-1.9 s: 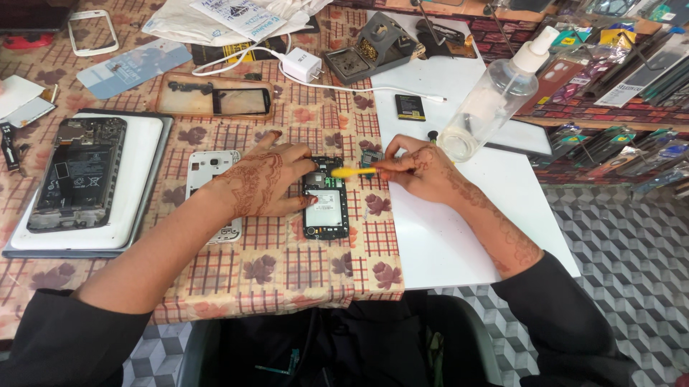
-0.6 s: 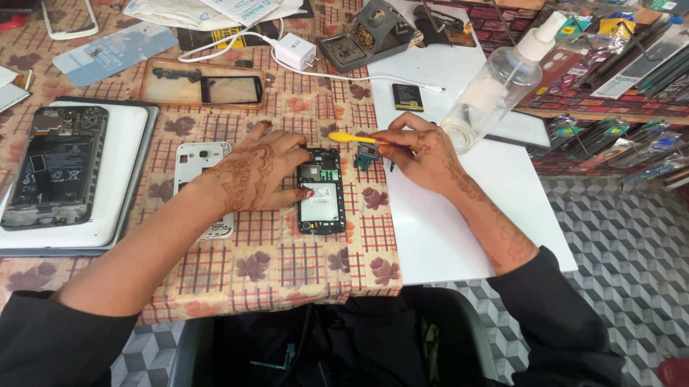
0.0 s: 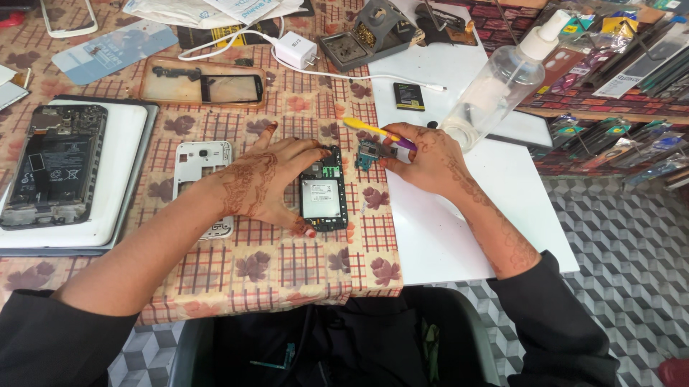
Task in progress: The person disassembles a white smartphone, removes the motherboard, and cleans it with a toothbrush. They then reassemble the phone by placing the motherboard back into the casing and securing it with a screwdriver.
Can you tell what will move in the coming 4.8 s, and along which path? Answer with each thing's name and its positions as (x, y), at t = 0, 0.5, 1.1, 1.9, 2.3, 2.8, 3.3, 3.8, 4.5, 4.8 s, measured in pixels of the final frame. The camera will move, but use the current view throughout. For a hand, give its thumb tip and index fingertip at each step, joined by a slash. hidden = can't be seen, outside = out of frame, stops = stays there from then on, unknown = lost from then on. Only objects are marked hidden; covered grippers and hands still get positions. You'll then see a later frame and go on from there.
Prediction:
yellow and purple toothbrush: (392, 137) (401, 127) (390, 153) (386, 156) (392, 154) (377, 145) (390, 179) (352, 182) (394, 172) (374, 183)
black phone chassis with white label: (323, 189) (327, 184) (328, 183) (328, 183) (328, 183) (328, 183) (328, 183) (327, 148) (336, 129) (336, 129)
L-shaped teal circuit board: (285, 357) (285, 357) (290, 350) (309, 275) (323, 217) (322, 170) (322, 183) (313, 155) (329, 206) (330, 208)
left hand: (303, 239)/(322, 151) (315, 230)/(325, 139) outside/(294, 377) (279, 367)/(298, 350) (310, 231)/(323, 219) (311, 193)/(316, 168) (307, 181)/(319, 152) (282, 150)/(304, 109) (310, 195)/(308, 169) (312, 200)/(306, 182)
right hand: (381, 166)/(384, 132) (389, 138)/(399, 121) (381, 149)/(393, 145) (378, 162)/(391, 146) (375, 162)/(396, 144) (376, 152)/(370, 141) (375, 205)/(367, 186) (338, 193)/(343, 172) (401, 180)/(398, 170) (379, 194)/(369, 183)

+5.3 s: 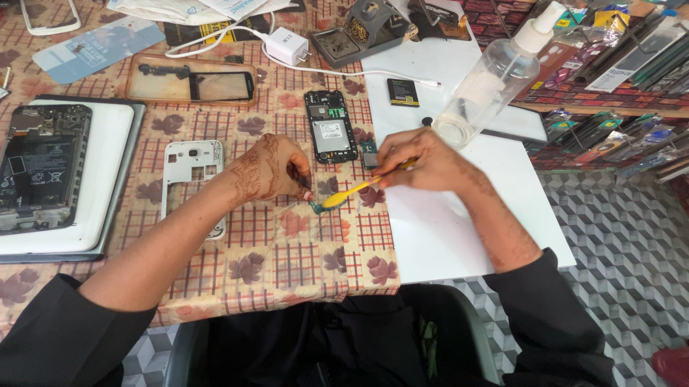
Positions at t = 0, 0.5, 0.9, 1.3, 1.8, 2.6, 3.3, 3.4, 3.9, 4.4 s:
yellow and purple toothbrush: (379, 178) (388, 176) (385, 173) (362, 186) (349, 164) (365, 133) (380, 122) (379, 123) (370, 142) (360, 164)
L-shaped teal circuit board: (321, 207) (323, 207) (325, 206) (324, 201) (324, 201) (321, 180) (310, 170) (309, 162) (314, 180) (317, 181)
left hand: (307, 201)/(302, 181) (306, 201)/(302, 180) (306, 199)/(303, 181) (304, 191)/(299, 170) (283, 171)/(287, 159) (319, 194)/(303, 137) (301, 213)/(300, 179) (309, 198)/(298, 158) (308, 204)/(304, 168) (305, 190)/(301, 170)
right hand: (382, 189)/(374, 177) (393, 185)/(388, 172) (389, 184)/(382, 171) (368, 196)/(357, 184) (352, 176)/(349, 162) (367, 143)/(367, 128) (380, 129)/(383, 119) (379, 130)/(381, 120) (374, 149)/(374, 140) (364, 173)/(363, 162)

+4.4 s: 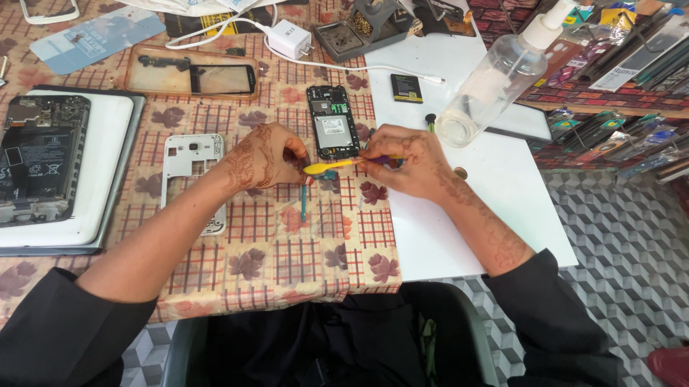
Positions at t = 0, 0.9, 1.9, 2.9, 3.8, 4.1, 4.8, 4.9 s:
yellow and purple toothbrush: (362, 160) (353, 193) (396, 128) stops
black phone chassis with white label: (333, 123) (333, 123) (333, 123) (333, 123) (345, 199) (347, 201) stops
motherboard with metal shields: (375, 148) (375, 148) (378, 149) (386, 151) (354, 156) (346, 167) stops
L-shaped teal circuit board: (318, 177) (319, 174) (322, 164) (274, 200) (272, 207) stops
left hand: (305, 186)/(302, 166) (307, 180)/(302, 171) (310, 168)/(319, 161) (285, 194)/(290, 189) (330, 216)/(333, 143) (335, 193)/(331, 140) (329, 168)/(324, 157) (328, 169)/(324, 159)
right hand: (366, 169)/(365, 158) (361, 200)/(356, 189) (365, 154)/(360, 133) (381, 170)/(374, 138) (372, 164)/(357, 134) (363, 182)/(339, 149) (363, 181)/(348, 159) (362, 182)/(349, 162)

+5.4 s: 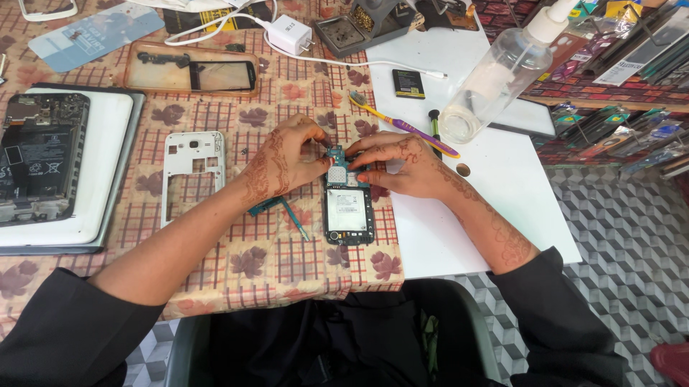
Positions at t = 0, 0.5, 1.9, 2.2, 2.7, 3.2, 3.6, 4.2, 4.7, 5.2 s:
yellow and purple toothbrush: (401, 124) (401, 124) (401, 124) (401, 124) (395, 122) (410, 128) (397, 118) (401, 136) (398, 149) (400, 142)
black phone chassis with white label: (349, 201) (349, 201) (348, 199) (347, 199) (333, 165) stops
motherboard with metal shields: (342, 168) (344, 174) (343, 173) (342, 173) (327, 140) (324, 138) (324, 138) (332, 139) stops
left hand: (327, 164)/(323, 142) (332, 169)/(323, 139) (330, 176)/(324, 154) (333, 195)/(322, 155) (321, 167)/(304, 136) (291, 190)/(286, 161) (282, 205)/(282, 189) (320, 213)/(331, 143) (320, 212)/(328, 151) (321, 213)/(329, 152)
right hand: (362, 184)/(351, 168) (363, 172)/(362, 163) (373, 216)/(374, 188) (375, 218)/(372, 184) (399, 126)/(397, 116) (392, 127)/(405, 132) (400, 125)/(400, 116) (388, 137)/(402, 136) (391, 153)/(400, 147) (391, 147)/(397, 140)

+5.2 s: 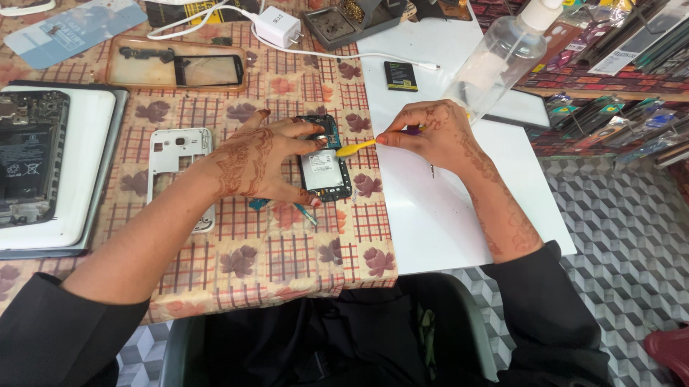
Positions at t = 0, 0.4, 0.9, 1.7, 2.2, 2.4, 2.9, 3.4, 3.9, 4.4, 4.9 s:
yellow and purple toothbrush: (390, 137) (390, 163) (390, 157) (383, 162) (392, 164) (380, 166) (377, 158) (382, 158) (358, 149) (387, 134) (380, 135)
left hand: (312, 210)/(319, 148) (311, 212)/(321, 147) (306, 213)/(321, 146) (301, 217)/(321, 148) (297, 214)/(321, 145) (295, 220)/(322, 148) (298, 216)/(321, 146) (310, 210)/(320, 148) (308, 208)/(308, 140) (310, 208)/(310, 136) (309, 207)/(310, 134)
right hand: (383, 142)/(388, 135) (388, 168)/(389, 160) (388, 164)/(389, 155) (379, 170)/(379, 161) (391, 171)/(391, 162) (376, 173)/(374, 163) (373, 167)/(374, 159) (381, 165)/(382, 156) (347, 158)/(353, 148) (378, 143)/(386, 134) (370, 142)/(374, 133)

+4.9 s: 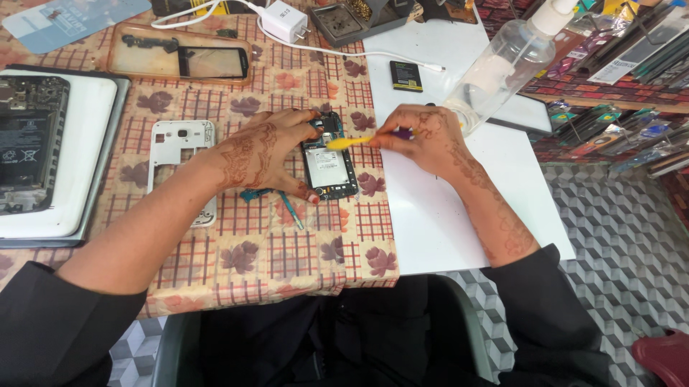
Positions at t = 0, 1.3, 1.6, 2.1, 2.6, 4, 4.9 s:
yellow and purple toothbrush: (385, 135) (385, 119) (380, 130) (379, 124) stops
L-shaped teal circuit board: (261, 193) (271, 202) (301, 180) (326, 183) (340, 192) (341, 196) (337, 197)
left hand: (310, 205)/(314, 132) (276, 201)/(280, 189) (300, 172)/(313, 165) (325, 170)/(333, 159) (329, 187)/(321, 173) (331, 191)/(324, 178) (216, 135)/(179, 107)
right hand: (375, 142)/(379, 134) (383, 127)/(386, 105) (361, 142)/(367, 121) (348, 184)/(338, 174) (351, 182)/(339, 133) (375, 158)/(358, 151) (360, 198)/(341, 189)

